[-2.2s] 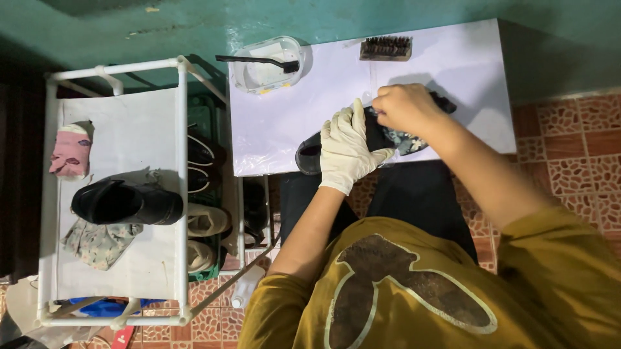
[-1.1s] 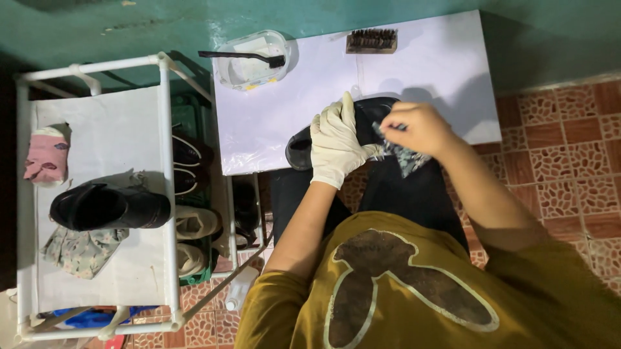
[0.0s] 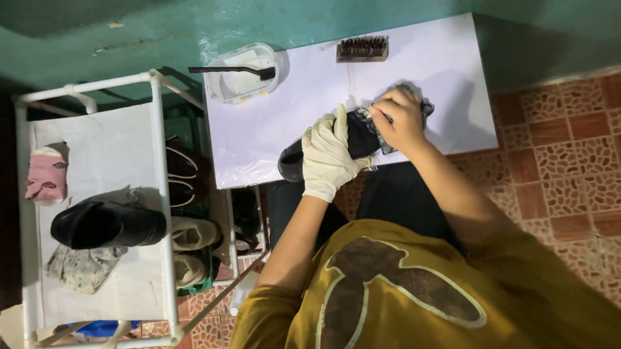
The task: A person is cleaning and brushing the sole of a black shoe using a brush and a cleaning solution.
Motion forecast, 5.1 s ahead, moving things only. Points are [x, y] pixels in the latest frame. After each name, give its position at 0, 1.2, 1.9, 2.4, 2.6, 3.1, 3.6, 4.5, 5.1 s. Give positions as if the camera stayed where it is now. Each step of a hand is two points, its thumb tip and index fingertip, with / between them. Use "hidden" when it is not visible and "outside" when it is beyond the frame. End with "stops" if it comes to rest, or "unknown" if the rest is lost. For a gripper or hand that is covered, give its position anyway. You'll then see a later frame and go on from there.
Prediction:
black leather loafer: [336, 144] [341, 144] [338, 144] [344, 142] [347, 138] [340, 130] [343, 143] [340, 149] [337, 145]
dark floral cloth: [396, 121] [421, 102] [399, 130] [420, 98] [404, 114] [415, 72] [402, 113] [392, 121] [383, 96]
left hand: [370, 163]/[338, 104] [373, 157]/[338, 107] [369, 156]/[338, 104] [351, 168]/[325, 111] [343, 166]/[319, 124] [340, 145]/[324, 110] [333, 147]/[313, 124] [313, 138]/[309, 149] [312, 166]/[304, 157]
right hand: [368, 108]/[372, 114] [427, 66]/[421, 73] [385, 102]/[393, 119] [430, 64]/[426, 74] [365, 98]/[367, 100] [430, 35]/[424, 61] [349, 102]/[369, 116] [327, 113]/[344, 120] [396, 58]/[388, 77]

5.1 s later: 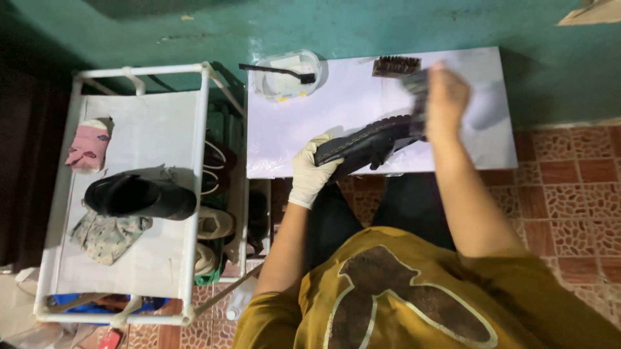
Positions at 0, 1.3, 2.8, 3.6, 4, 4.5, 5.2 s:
black leather loafer: [367, 143] [398, 124] [394, 125] [384, 114] stops
dark floral cloth: [418, 102] [434, 135] [429, 143] [445, 128] [449, 109] [432, 115] [411, 127]
left hand: [340, 160]/[333, 152] [381, 159]/[358, 124] [374, 165]/[358, 127] [361, 160]/[347, 117] [339, 133]/[328, 141] [364, 152]/[342, 119] [357, 152]/[330, 114]
right hand: [436, 68]/[425, 85] [445, 103]/[445, 100] [424, 106]/[424, 99] [437, 123]/[454, 109] [442, 94]/[452, 73] [422, 98]/[424, 82] [411, 115]/[413, 100]

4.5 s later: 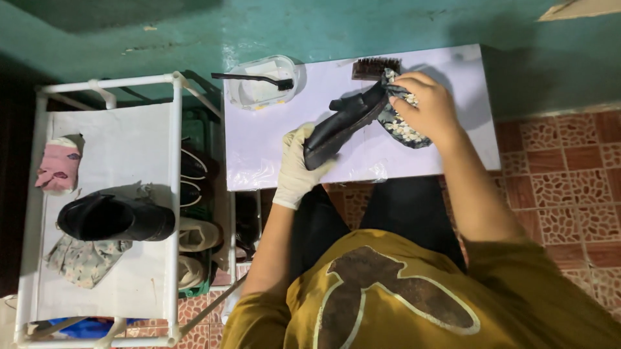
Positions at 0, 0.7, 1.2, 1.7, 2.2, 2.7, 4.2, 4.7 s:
black leather loafer: [349, 119] [353, 118] [356, 115] [357, 113] [356, 117] [354, 121] [358, 116] [363, 117]
dark floral cloth: [403, 116] [383, 129] [357, 162] [332, 154] [377, 137] [402, 136] [367, 167] [348, 183]
right hand: [392, 100]/[393, 84] [382, 117]/[382, 102] [350, 146]/[350, 129] [328, 165]/[324, 151] [366, 140]/[361, 128] [397, 118]/[393, 100] [355, 157]/[350, 136] [333, 179]/[325, 164]

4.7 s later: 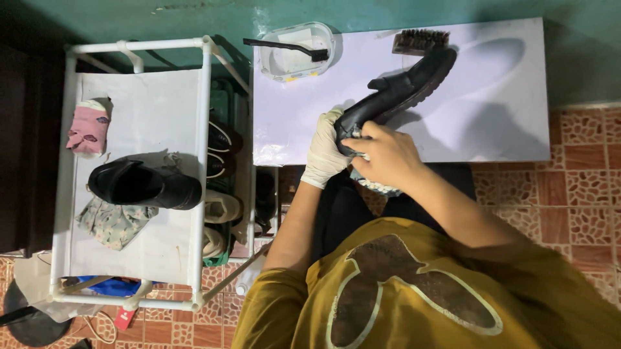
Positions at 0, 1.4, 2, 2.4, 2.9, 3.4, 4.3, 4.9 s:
black leather loafer: [396, 97] [412, 102] [416, 112] [401, 116] [400, 119] [389, 121] [424, 134] [409, 127]
dark floral cloth: [372, 167] [521, 120] [467, 103] [448, 98] [480, 116] [441, 106] [453, 118] [487, 100]
left hand: [364, 140]/[344, 111] [380, 155]/[358, 123] [412, 132]/[404, 112] [402, 139]/[400, 128] [403, 149]/[392, 137] [367, 153]/[330, 102] [435, 164]/[427, 119] [384, 159]/[372, 130]
right hand: [356, 161]/[349, 145] [530, 95]/[533, 73] [429, 90]/[432, 80] [437, 74]/[442, 87] [467, 90]/[479, 90] [428, 86]/[430, 93] [455, 91]/[451, 102] [504, 62]/[497, 83]

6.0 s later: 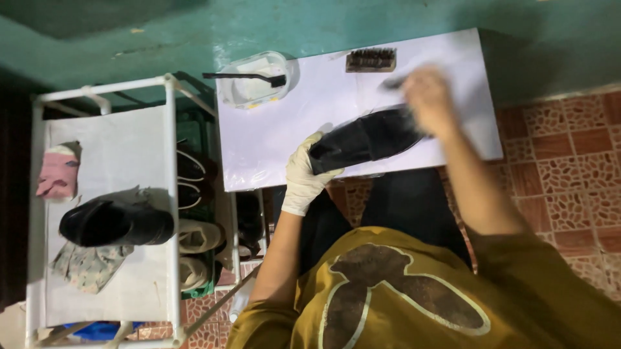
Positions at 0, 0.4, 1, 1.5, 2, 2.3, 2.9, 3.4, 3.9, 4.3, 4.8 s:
black leather loafer: [367, 139] [363, 138] [365, 136] [371, 130] [369, 144] [360, 130] [376, 136] [384, 131] [381, 135] [390, 133] [396, 144]
dark floral cloth: [413, 105] [408, 112] [422, 122] [443, 80] [423, 113] [415, 93] [410, 131] [377, 166] [404, 136] [450, 121] [444, 102]
left hand: [346, 169]/[321, 136] [346, 165]/[320, 134] [344, 164]/[321, 129] [344, 156]/[326, 136] [343, 164]/[336, 140] [326, 151]/[312, 132] [360, 187]/[328, 134] [359, 188]/[325, 125] [357, 183]/[324, 124] [362, 181]/[330, 124] [365, 176]/[366, 141]
right hand: [406, 81]/[409, 86] [395, 91]/[406, 107] [407, 110]/[407, 108] [458, 52]/[449, 75] [356, 103]/[374, 112] [407, 66]/[412, 73] [368, 125]/[372, 114] [352, 163]/[351, 157] [393, 123]/[391, 119] [443, 92]/[444, 85] [428, 77]/[429, 72]

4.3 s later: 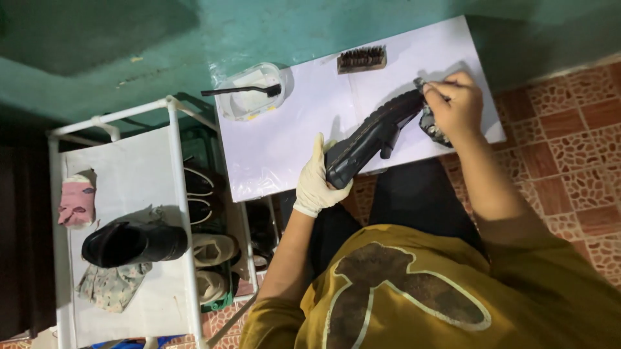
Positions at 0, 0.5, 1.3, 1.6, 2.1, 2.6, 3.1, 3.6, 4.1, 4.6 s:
black leather loafer: [374, 136] [380, 146] [375, 121] [375, 127] [378, 125] [381, 118] [369, 124] [371, 121] [352, 113] [373, 132]
dark floral cloth: [435, 118] [420, 101] [473, 89] [353, 138] [363, 133] [434, 79] [442, 68] [415, 68] [450, 86] [459, 85]
left hand: [351, 185]/[314, 133] [352, 180]/[349, 146] [358, 158]/[330, 121] [351, 164]/[347, 140] [366, 168]/[343, 129] [367, 164]/[343, 132] [354, 166]/[321, 128] [357, 165]/[324, 127] [344, 163]/[331, 136] [339, 179]/[352, 174]
right hand: [425, 89]/[425, 83] [402, 79]/[402, 74] [502, 52]/[497, 79] [342, 121]/[351, 128] [348, 116]/[362, 122] [414, 60]/[421, 59] [440, 29]/[446, 32] [399, 57]/[411, 61] [427, 74]/[441, 64] [455, 64]/[464, 63]

